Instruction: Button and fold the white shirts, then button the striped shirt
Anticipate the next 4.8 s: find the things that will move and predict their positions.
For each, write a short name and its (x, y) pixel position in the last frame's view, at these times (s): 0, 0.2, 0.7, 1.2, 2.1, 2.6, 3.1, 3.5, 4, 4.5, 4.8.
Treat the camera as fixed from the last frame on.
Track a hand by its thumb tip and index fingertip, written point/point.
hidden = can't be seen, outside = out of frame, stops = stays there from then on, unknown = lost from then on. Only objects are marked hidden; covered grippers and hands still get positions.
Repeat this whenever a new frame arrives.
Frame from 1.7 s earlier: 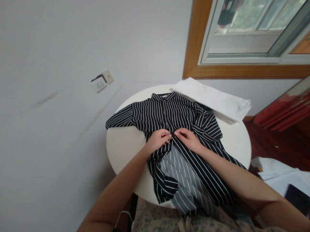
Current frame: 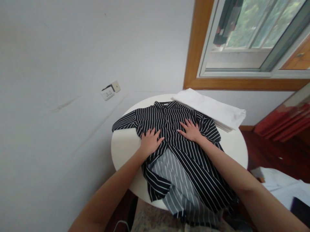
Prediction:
black shirt with white stripes: (176, 149) (176, 149) (175, 142) (176, 141) (177, 143) stops
left hand: (163, 137)/(160, 130) (159, 130)/(157, 127) (163, 124)/(160, 119) (164, 130)/(162, 124) (167, 144)/(163, 144) (170, 138)/(169, 135) (166, 138)/(170, 136) (168, 138)/(171, 136) (170, 140)/(169, 140) (171, 141)/(168, 143) (174, 139)/(172, 143)
right hand: (178, 130)/(181, 122) (177, 130)/(178, 123) (170, 125)/(171, 119) (172, 124)/(171, 120) (178, 133)/(180, 135) (179, 138)/(178, 138) (179, 142)/(180, 141) (181, 140)/(180, 141) (181, 141)/(180, 141) (178, 139)/(178, 139) (178, 139)/(177, 138)

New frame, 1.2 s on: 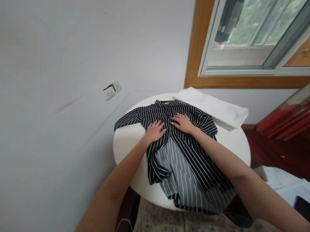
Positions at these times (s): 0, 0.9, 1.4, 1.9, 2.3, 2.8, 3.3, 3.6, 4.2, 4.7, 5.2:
left hand: (165, 130)/(163, 123) (168, 143)/(164, 143) (171, 137)/(170, 134) (168, 137)/(172, 136) (169, 137)/(172, 135) (171, 139)/(170, 139) (172, 140)/(170, 142) (175, 138)/(173, 142) (176, 141)/(175, 143) stops
right hand: (173, 124)/(172, 120) (180, 132)/(181, 134) (181, 137)/(179, 138) (180, 141)/(181, 141) (182, 139)/(182, 141) (183, 140)/(182, 140) (180, 138)/(180, 138) (179, 138)/(179, 138) (179, 140)/(178, 140) stops

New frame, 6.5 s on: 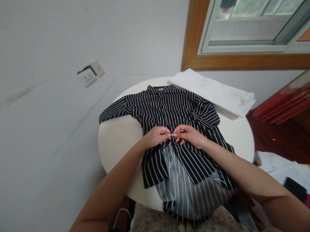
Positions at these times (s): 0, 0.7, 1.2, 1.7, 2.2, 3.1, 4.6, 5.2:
left hand: (171, 135)/(172, 137) (172, 132)/(171, 138) (171, 132)/(169, 137) (170, 133)/(169, 137) (171, 133)/(170, 136) (162, 145)/(164, 142) (163, 142)/(156, 146) (179, 141)/(174, 143)
right hand: (173, 136)/(174, 134) (174, 136)/(174, 135) (173, 135)/(174, 134) (173, 134)/(177, 137) (172, 129)/(178, 137) (170, 125)/(173, 131) (181, 144)/(180, 145) (184, 142)/(182, 143)

